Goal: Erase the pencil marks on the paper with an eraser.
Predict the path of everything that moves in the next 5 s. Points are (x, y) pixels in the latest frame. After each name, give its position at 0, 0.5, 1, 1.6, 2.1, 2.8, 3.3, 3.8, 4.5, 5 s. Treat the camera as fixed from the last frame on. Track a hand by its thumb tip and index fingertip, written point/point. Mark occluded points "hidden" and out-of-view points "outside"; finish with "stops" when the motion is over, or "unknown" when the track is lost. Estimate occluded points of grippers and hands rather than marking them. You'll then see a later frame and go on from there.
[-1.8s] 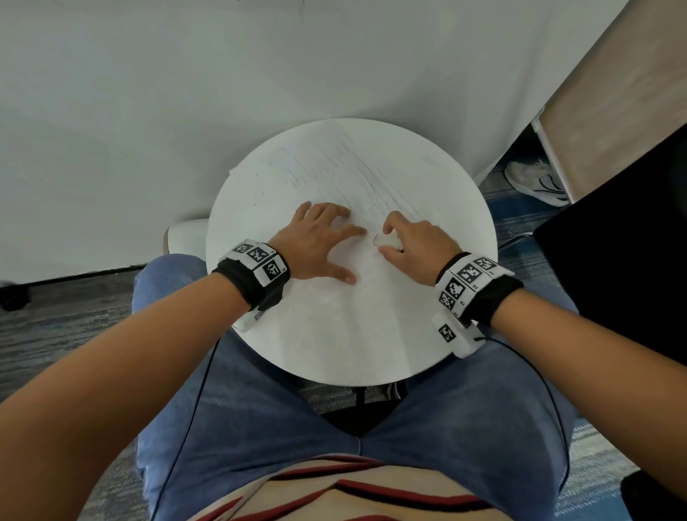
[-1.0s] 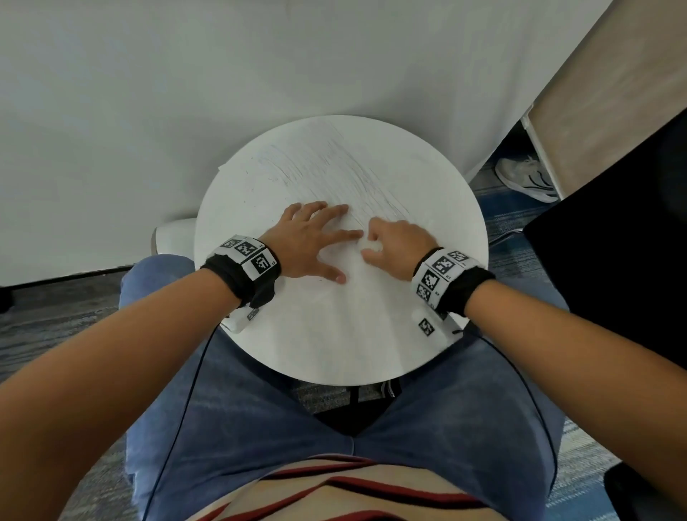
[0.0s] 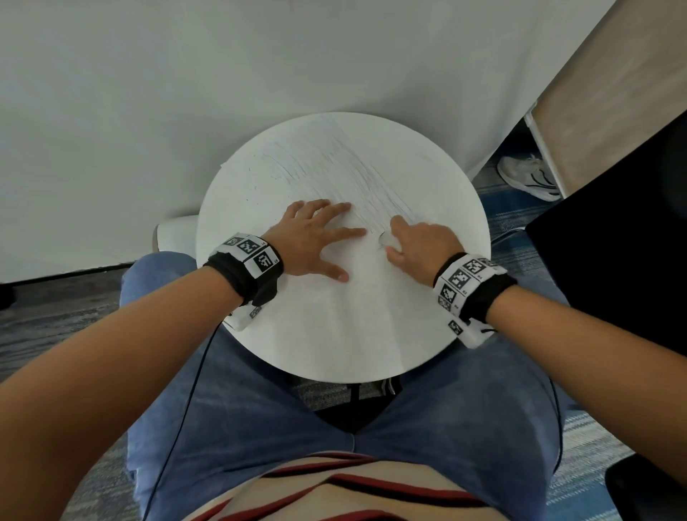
small white eraser: (389, 241) (375, 260) (397, 239) (383, 243) (388, 248) (372, 257) (381, 241) (384, 244) (385, 232) (405, 234)
left hand: (348, 276)/(362, 227) (348, 278)/(363, 228) (350, 276)/(364, 227) (353, 270)/(357, 232) (353, 262)/(364, 225) (353, 265)/(363, 226) (356, 264)/(367, 225) (356, 267)/(367, 228) stops
right hand: (387, 244)/(396, 227) (377, 261)/(381, 243) (396, 240)/(407, 232) (381, 243)/(387, 234) (381, 250)/(390, 245) (365, 257)/(373, 248) (379, 242)/(388, 228) (377, 244)/(390, 238) (377, 234)/(391, 227) (398, 237)/(402, 229)

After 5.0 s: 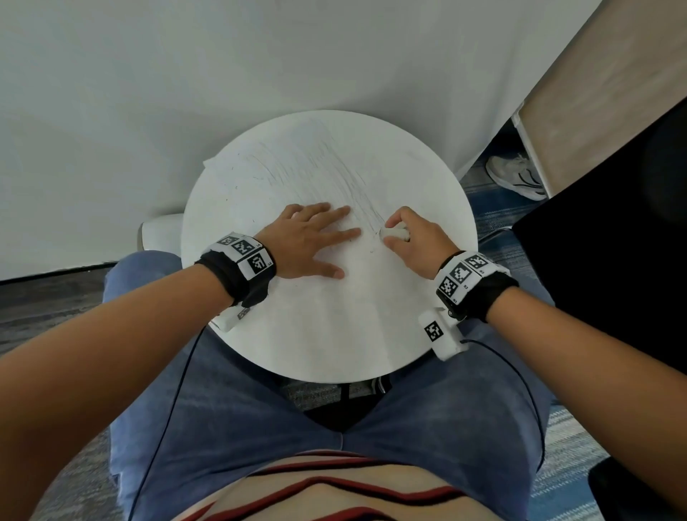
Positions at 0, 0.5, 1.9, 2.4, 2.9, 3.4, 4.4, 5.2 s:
small white eraser: (394, 233) (377, 252) (361, 251) (367, 250) (382, 251) (390, 248) (355, 277) (353, 267)
left hand: (344, 271)/(358, 225) (346, 273)/(359, 227) (348, 276)/(359, 228) (348, 276)/(359, 227) (347, 276)/(360, 228) (344, 286)/(360, 225) (320, 274)/(356, 228) (327, 271)/(356, 228)
right hand: (386, 237)/(390, 228) (373, 252)/(384, 244) (356, 255)/(362, 241) (368, 247)/(373, 237) (377, 252)/(388, 242) (385, 249)/(398, 244) (353, 279)/(353, 261) (346, 269)/(350, 257)

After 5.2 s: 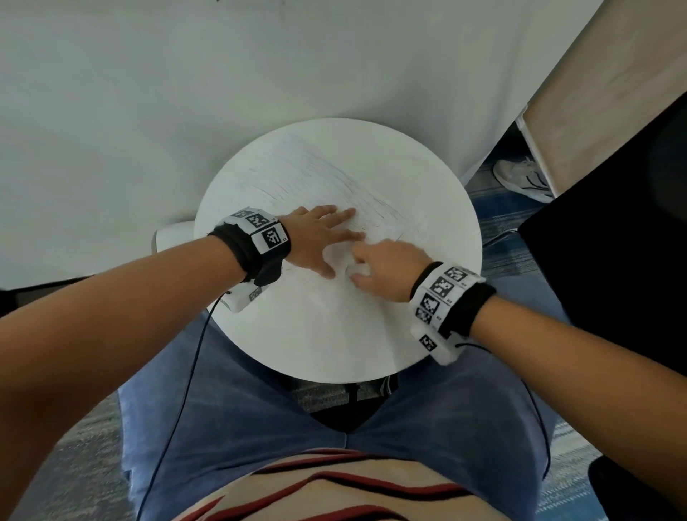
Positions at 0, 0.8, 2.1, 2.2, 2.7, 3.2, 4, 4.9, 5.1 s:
small white eraser: (357, 270) (398, 229) (383, 244) (393, 231) (389, 249) (378, 273) (382, 261) (366, 288) (373, 266)
white paper sheet with pencil marks: (309, 212) (309, 219) (312, 214) (313, 213) (315, 214) (317, 211) (341, 203) (348, 205) (348, 204)
left hand: (333, 274)/(361, 232) (376, 271)/(383, 213) (370, 280)/(377, 217) (370, 281)/(379, 218) (367, 283)/(381, 221) (361, 288)/(383, 225) (339, 276)/(373, 218) (339, 283)/(376, 225) (338, 283)/(376, 225)
right hand: (350, 272)/(355, 260) (392, 232)/(398, 221) (378, 245)/(376, 241) (396, 233)/(395, 225) (386, 250)/(387, 245) (380, 268)/(379, 264) (377, 266)/(383, 255) (365, 296)/(365, 278) (368, 270)/(372, 255)

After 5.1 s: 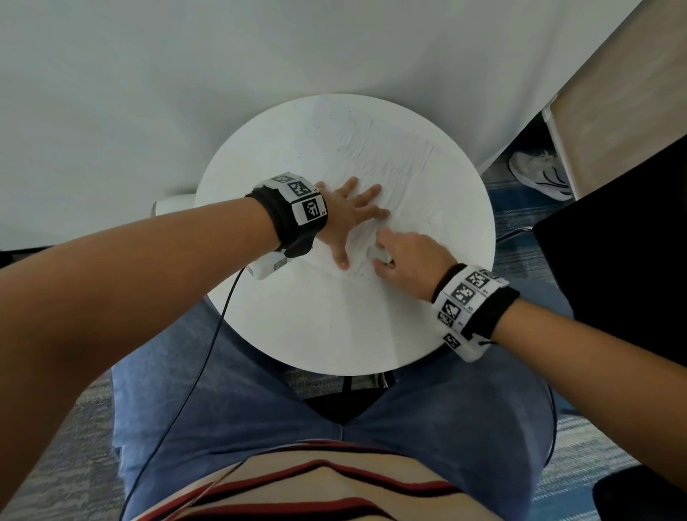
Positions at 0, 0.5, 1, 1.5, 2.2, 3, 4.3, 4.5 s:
small white eraser: (378, 255) (369, 265) (364, 278) (379, 256) (350, 268) (346, 272) (333, 256) (342, 278)
left hand: (340, 269)/(384, 211) (339, 269)/(384, 211) (339, 269)/(384, 211) (336, 269)/(383, 211) (327, 258)/(350, 187) (326, 249)/(351, 190) (329, 254)/(355, 192) (330, 252)/(355, 193)
right hand: (373, 259)/(378, 243) (364, 269)/(367, 253) (362, 284)/(363, 264) (375, 261)/(379, 243) (348, 269)/(351, 258) (342, 271)/(346, 265) (329, 260)/(332, 262) (338, 273)/(343, 273)

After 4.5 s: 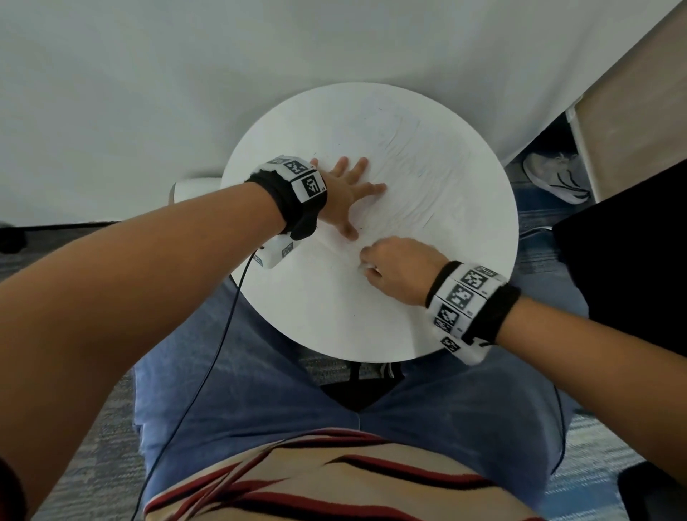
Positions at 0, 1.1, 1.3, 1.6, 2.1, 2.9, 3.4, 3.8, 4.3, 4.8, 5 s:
small white eraser: (367, 266) (386, 241) (380, 248) (363, 231) (373, 210) (350, 225) (357, 213) (367, 216) (357, 249) (363, 242) (368, 243)
white paper sheet with pencil marks: (384, 177) (406, 193) (405, 199) stops
left hand: (354, 242)/(381, 184) (338, 244)/(348, 173) (342, 247)/(332, 174) (338, 257)/(345, 176) (338, 259)/(355, 179) stops
right hand: (365, 261)/(367, 262) (382, 243)/(387, 233) (375, 248)/(381, 239) (362, 237)/(354, 223) (368, 212)/(368, 206) (350, 225)/(349, 219) (354, 213)/(355, 210) (372, 214)/(375, 213) (358, 248)/(356, 245) (367, 238)/(368, 235) (365, 241)/(363, 231)

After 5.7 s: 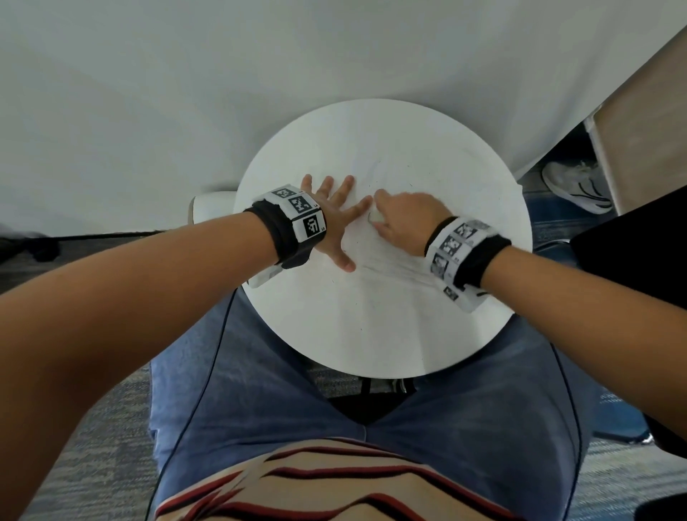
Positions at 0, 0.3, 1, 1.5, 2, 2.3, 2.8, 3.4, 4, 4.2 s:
small white eraser: (376, 215) (382, 213) (385, 236) (376, 288) (393, 230) (380, 260) (386, 233) (379, 233) (378, 265) (387, 243)
right hand: (375, 216)/(381, 204) (380, 213)/(388, 199) (387, 236)/(390, 223) (382, 276)/(360, 269) (384, 232)/(389, 224) (369, 263)/(377, 255) (382, 235)/(388, 232) (374, 237)/(380, 234) (372, 268)/(380, 259) (384, 241)/(390, 230)

